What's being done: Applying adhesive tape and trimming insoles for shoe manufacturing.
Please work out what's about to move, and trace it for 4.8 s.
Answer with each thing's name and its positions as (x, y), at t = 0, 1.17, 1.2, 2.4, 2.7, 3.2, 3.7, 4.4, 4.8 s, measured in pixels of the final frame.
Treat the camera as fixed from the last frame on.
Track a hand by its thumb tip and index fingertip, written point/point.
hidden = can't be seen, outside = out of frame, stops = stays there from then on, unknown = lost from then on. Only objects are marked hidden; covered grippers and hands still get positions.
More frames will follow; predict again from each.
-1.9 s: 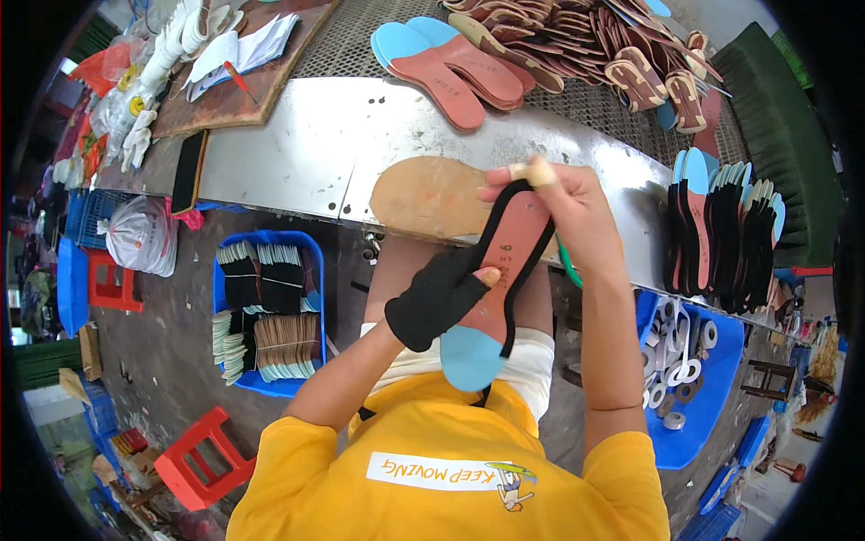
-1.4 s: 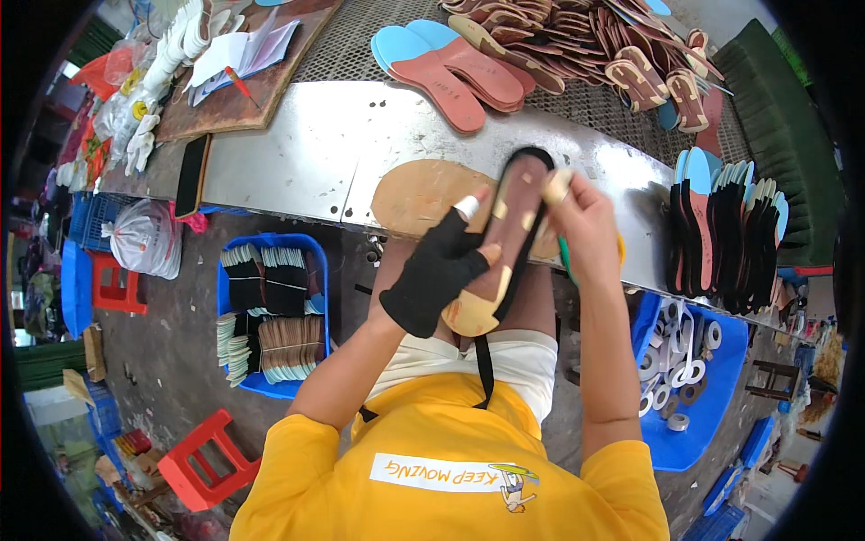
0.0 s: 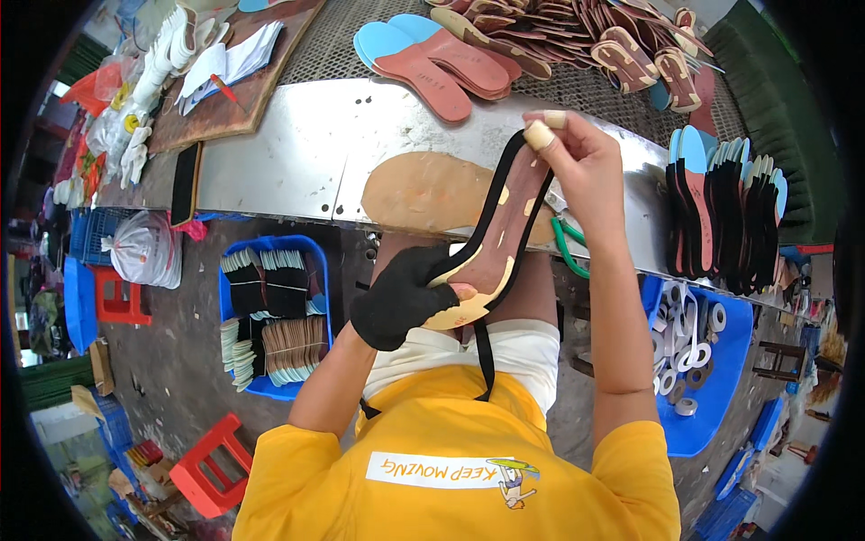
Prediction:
pink and blue insole with black taped edge: (497, 237) (694, 193) stops
black tape roll: hidden (711, 318) (711, 318) (711, 318) (704, 313) (712, 392) (539, 248) (414, 199) (414, 187)
left hand: (469, 292)/(476, 265) (451, 197)/(457, 184) (452, 199)/(459, 184) (474, 196)/(478, 174) (472, 199)/(481, 176) (474, 199)/(488, 177) (497, 244)/(516, 185) (444, 255)/(413, 189) (445, 235)/(401, 174)
right hand: (525, 137)/(533, 118) (687, 228)/(712, 223) (698, 241)/(723, 237) (689, 372)/(690, 376) (692, 309)/(705, 316) (711, 405)/(706, 398) (576, 297)/(547, 247) (463, 226)/(468, 215) (462, 207)/(471, 197)

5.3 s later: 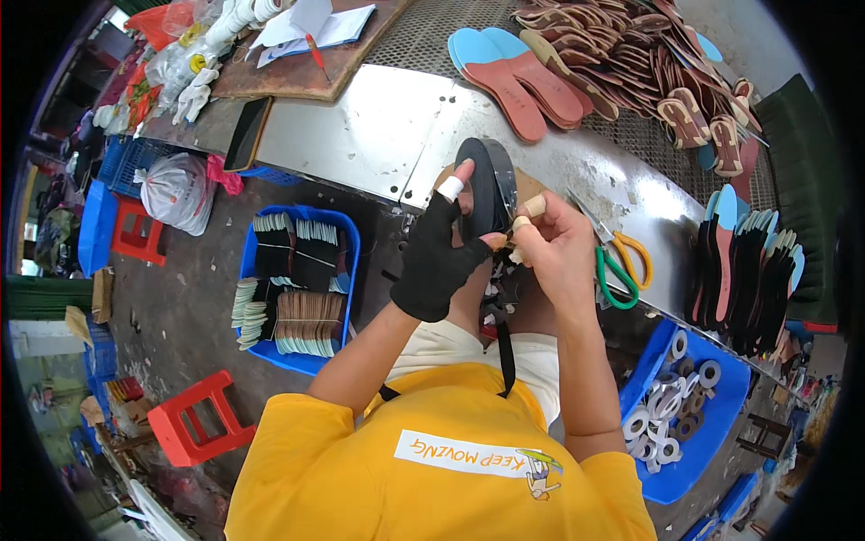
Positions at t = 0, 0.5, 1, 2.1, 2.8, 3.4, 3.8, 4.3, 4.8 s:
black tape roll: (485, 193) (478, 175) (483, 170) (464, 174) (480, 191) (475, 233) (483, 255) (515, 233) (473, 204)
left hand: (500, 245)/(466, 169) (502, 235)/(461, 156) (508, 232)/(478, 152) (488, 239)/(433, 151) (430, 193)/(456, 161) (411, 263)/(474, 207) (377, 269)/(462, 224) (492, 252)/(503, 192) (459, 231)/(469, 207)
right hand: (517, 223)/(519, 223) (521, 227)/(526, 216) (520, 224)/(532, 217) (547, 206)/(552, 202) (588, 224)/(580, 219) (693, 352)/(703, 343) (547, 302)/(556, 236) (541, 254)/(549, 220) (526, 230)/(539, 219)

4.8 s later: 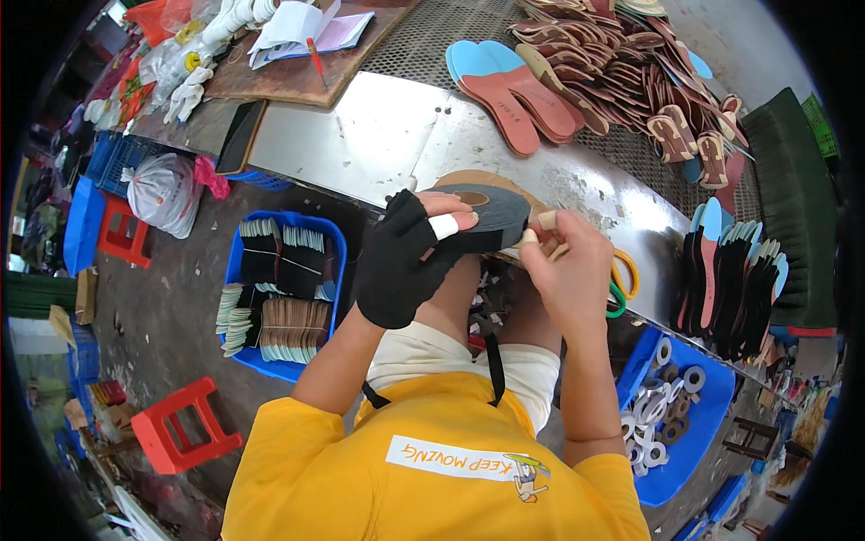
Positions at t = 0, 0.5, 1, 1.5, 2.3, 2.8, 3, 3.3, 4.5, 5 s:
black tape roll: (476, 216) (472, 207) (440, 192) (319, 45) (322, 90) stops
long black tape strip: hidden hidden (322, 199) (329, 158) (473, 238) (479, 311) (458, 254) (469, 284) (474, 283) (450, 296)
left hand: (460, 243)/(472, 219) (456, 232)/(467, 208) (344, 190)/(358, 179) (299, 195)/(308, 183) (380, 149)/(398, 144) (511, 398)/(508, 383) (447, 285)/(462, 279) (470, 253)/(487, 258) (444, 252)/(460, 245) (433, 314)/(423, 299)
right hand: (525, 243)/(537, 233) (498, 250)/(522, 235) (473, 210)/(476, 178) (327, 61)/(326, 70) (617, 392)/(610, 407) (465, 257)/(444, 266) (510, 321)/(509, 317) (544, 366)/(540, 352) (506, 347)/(493, 326) (496, 343)/(493, 314)

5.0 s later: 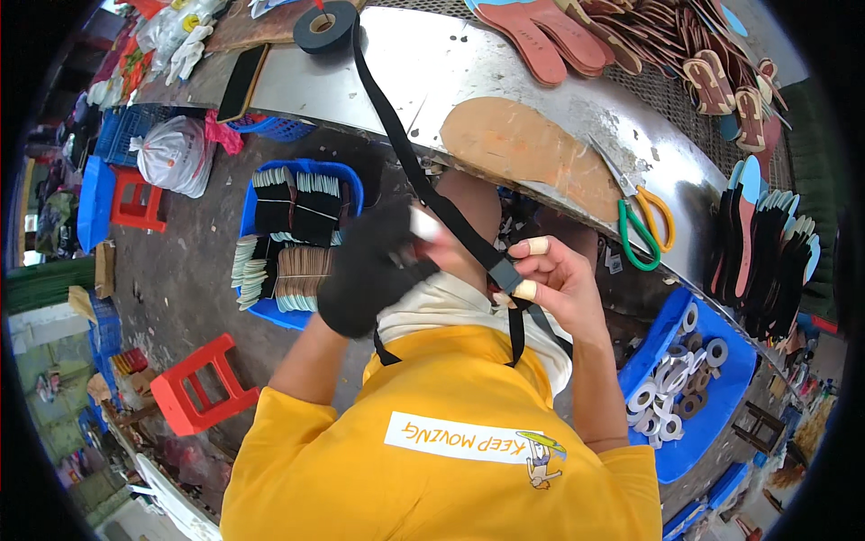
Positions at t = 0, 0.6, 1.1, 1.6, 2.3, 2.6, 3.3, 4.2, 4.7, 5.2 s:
long black tape strip: (466, 233) (492, 211) (474, 224) (483, 224) (543, 254) (558, 275) (504, 262) (571, 272) (588, 232) (563, 210)
left hand: (445, 251)/(434, 234) (237, 193)/(237, 188) (490, 217)/(499, 216) (317, 204)/(316, 182) (441, 224)/(445, 207) (487, 280)/(489, 261) (401, 273)/(404, 251) (300, 162)/(297, 145) (572, 249)/(571, 238) (551, 237)/(553, 218)
right hand: (517, 288)/(514, 255) (556, 271)/(559, 246) (537, 266)/(543, 254) (645, 255)/(642, 241) (782, 376)/(788, 364) (802, 421)/(817, 397) (639, 302)/(634, 288) unknown

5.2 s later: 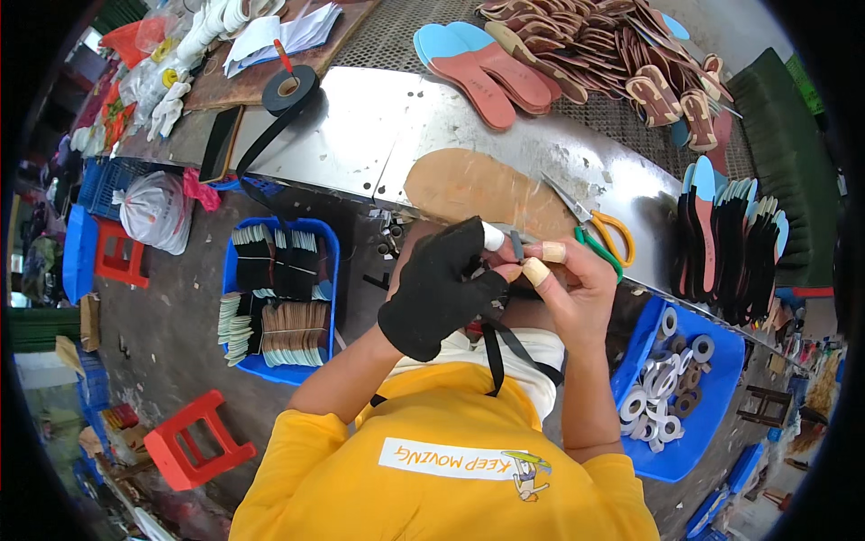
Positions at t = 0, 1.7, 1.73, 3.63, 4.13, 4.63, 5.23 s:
long black tape strip: (516, 248) (450, 280) (448, 280) (582, 349) (465, 288) (443, 253) (525, 281)
scissors with green and yellow handles: (592, 226) (592, 226) (592, 226) (592, 226) (592, 226) (592, 226) (593, 246)
left hand: (508, 272)/(507, 256) (429, 288)/(417, 273) (428, 289)/(416, 273) (318, 244)/(331, 217) (427, 289)/(411, 278) (371, 216)/(374, 204) (488, 277)/(496, 263)
right hand: (528, 266)/(530, 249) (498, 282)/(501, 259) (498, 284)/(500, 259) (796, 444)/(791, 441) (518, 305)/(514, 293) (527, 317)/(529, 315) (597, 273)/(605, 247)

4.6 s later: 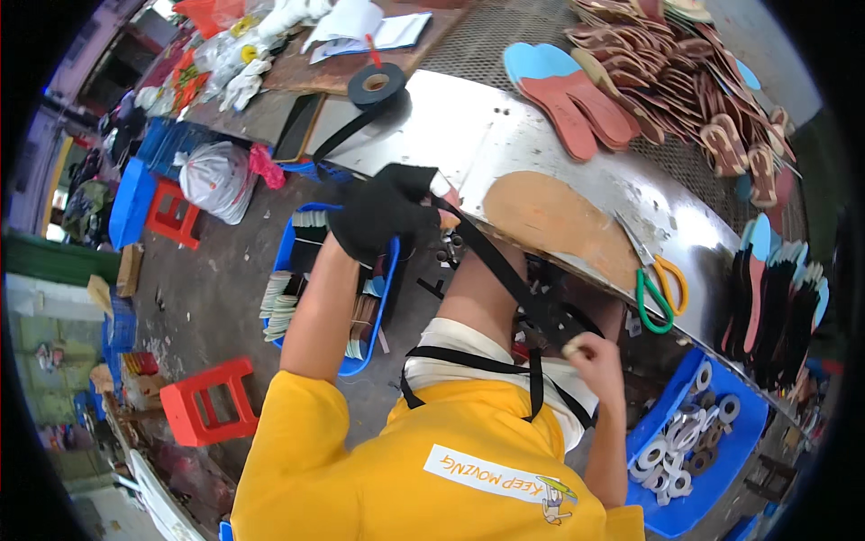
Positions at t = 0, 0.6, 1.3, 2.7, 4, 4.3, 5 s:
long black tape strip: (503, 273) (578, 313) (570, 312) (515, 262) (547, 279) (612, 312) (598, 294)
scissors with green and yellow handles: (650, 275) (645, 286) (576, 353) (679, 252) stops
pink insole with blue toe: (554, 99) (554, 99) (554, 99) (541, 76) (563, 200) (563, 200) (558, 211)
pink insole with blue toe: hidden hidden hidden (538, 91) (562, 156) stops
left hand: (440, 228)/(444, 216) (544, 304)/(554, 291) (528, 317)/(537, 279) (516, 131)/(522, 130) (526, 236)/(518, 194) (474, 169)/(454, 148) (529, 193)/(534, 168)
right hand: (571, 348)/(573, 345) (645, 314)/(656, 289) (569, 379)/(597, 360) (554, 112)/(564, 99) (549, 293)/(555, 279) (629, 286)/(625, 267) (615, 262)/(616, 253)

